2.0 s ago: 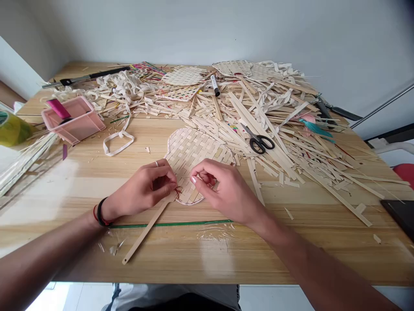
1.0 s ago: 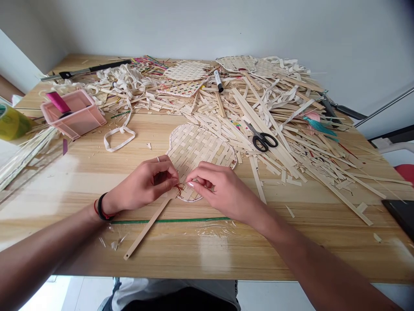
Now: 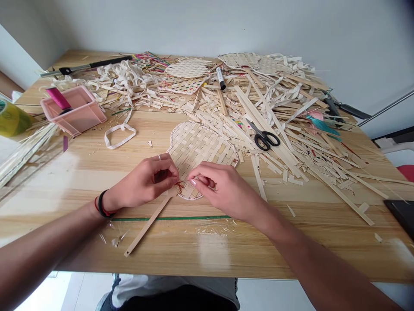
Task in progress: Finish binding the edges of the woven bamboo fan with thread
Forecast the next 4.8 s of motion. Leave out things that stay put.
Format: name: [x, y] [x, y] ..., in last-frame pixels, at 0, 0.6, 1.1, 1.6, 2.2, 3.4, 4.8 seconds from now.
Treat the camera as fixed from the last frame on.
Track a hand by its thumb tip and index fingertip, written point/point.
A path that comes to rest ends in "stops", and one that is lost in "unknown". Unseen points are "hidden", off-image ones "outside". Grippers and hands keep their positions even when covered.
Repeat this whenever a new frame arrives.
right hand: [194, 179]/[190, 185] [191, 181]/[189, 188] [192, 181]/[189, 189] [192, 182]/[188, 190] [194, 180]/[192, 187] [193, 182]/[192, 187] [197, 184]/[198, 191]

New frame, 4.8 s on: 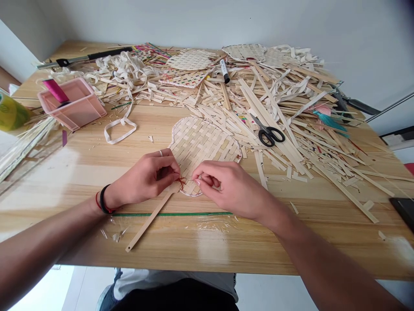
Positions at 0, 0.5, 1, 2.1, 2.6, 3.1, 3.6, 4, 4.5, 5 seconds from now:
woven bamboo fan with handle: [202, 150] [202, 150] [202, 150] [202, 150] [202, 150] [198, 149] [194, 149] [182, 147] [176, 147] [189, 202]
left hand: [179, 174]/[179, 179] [180, 174]/[179, 180] [180, 175]/[180, 180] [179, 173]/[179, 179] [179, 172]/[177, 180] [164, 151]/[167, 148] [167, 145]/[164, 141] [158, 149]/[153, 144] unknown
right hand: [199, 180]/[200, 187] [196, 179]/[197, 187] [198, 178]/[194, 184] [196, 179]/[193, 187] [196, 176]/[193, 185] [194, 177]/[193, 186] [193, 176]/[192, 184] [207, 154]/[203, 160] [219, 138]/[216, 141] [204, 161]/[204, 164]

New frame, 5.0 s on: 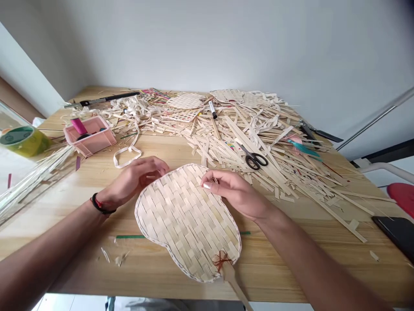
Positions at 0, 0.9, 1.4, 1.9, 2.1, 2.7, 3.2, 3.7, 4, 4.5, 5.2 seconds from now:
woven bamboo fan with handle: [189, 222] [196, 222] [195, 225] [199, 231] [199, 232] [199, 231] [202, 228] [203, 227] [203, 227] [203, 226] [200, 218]
left hand: [163, 164]/[166, 171] [177, 184]/[170, 187] [175, 184]/[169, 190] [172, 194]/[166, 198] [170, 195]/[166, 200] [171, 197]/[162, 202] [173, 190]/[167, 198] [173, 191]/[164, 197] [173, 191]/[164, 198] [172, 194]/[164, 200] [177, 189]/[170, 196]
right hand: [201, 184]/[202, 187] [200, 188]/[202, 192] [200, 190]/[201, 193] [199, 194]/[200, 197] [199, 196]/[201, 199] [199, 198]/[202, 201] [202, 194]/[206, 198] [203, 193]/[205, 197] [203, 193]/[205, 197] [202, 193]/[205, 197] [203, 187]/[204, 189]

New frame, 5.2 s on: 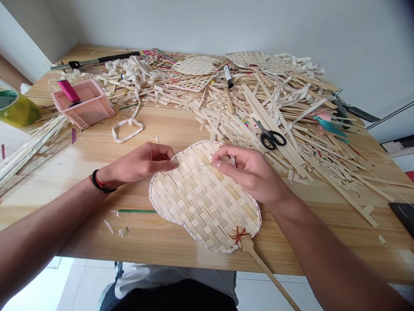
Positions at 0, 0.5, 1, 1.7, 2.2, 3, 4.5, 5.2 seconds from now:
woven bamboo fan with handle: [205, 196] [204, 197] [201, 201] [198, 204] [191, 202] [191, 206] [193, 164] [196, 158]
left hand: [182, 166]/[173, 172] [180, 159]/[175, 164] [181, 163]/[174, 168] [183, 160]/[177, 168] [180, 159]/[172, 165] [184, 158]/[177, 167] [173, 139]/[177, 145] [174, 144]/[166, 159]
right hand: [212, 164]/[212, 167] [213, 162]/[214, 167] [208, 166]/[210, 169] [205, 171]/[207, 175] [214, 153]/[217, 155] [216, 156]/[216, 159] [224, 144]/[226, 143] [230, 140]/[234, 138]

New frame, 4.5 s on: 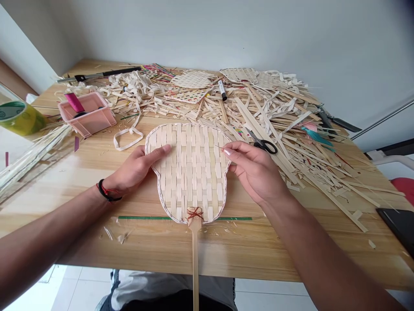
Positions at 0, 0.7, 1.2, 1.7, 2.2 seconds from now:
woven bamboo fan with handle: [191, 171] [194, 166] [197, 165] [195, 151] [199, 136]
left hand: [172, 148]/[176, 154] [173, 152]/[165, 166] [171, 153]/[166, 162] [185, 165]/[173, 181] [190, 219]/[181, 183]
right hand: [219, 153]/[221, 152] [225, 150]/[228, 148] [230, 143]/[231, 143] [230, 138]/[233, 139] [232, 127]/[234, 131]

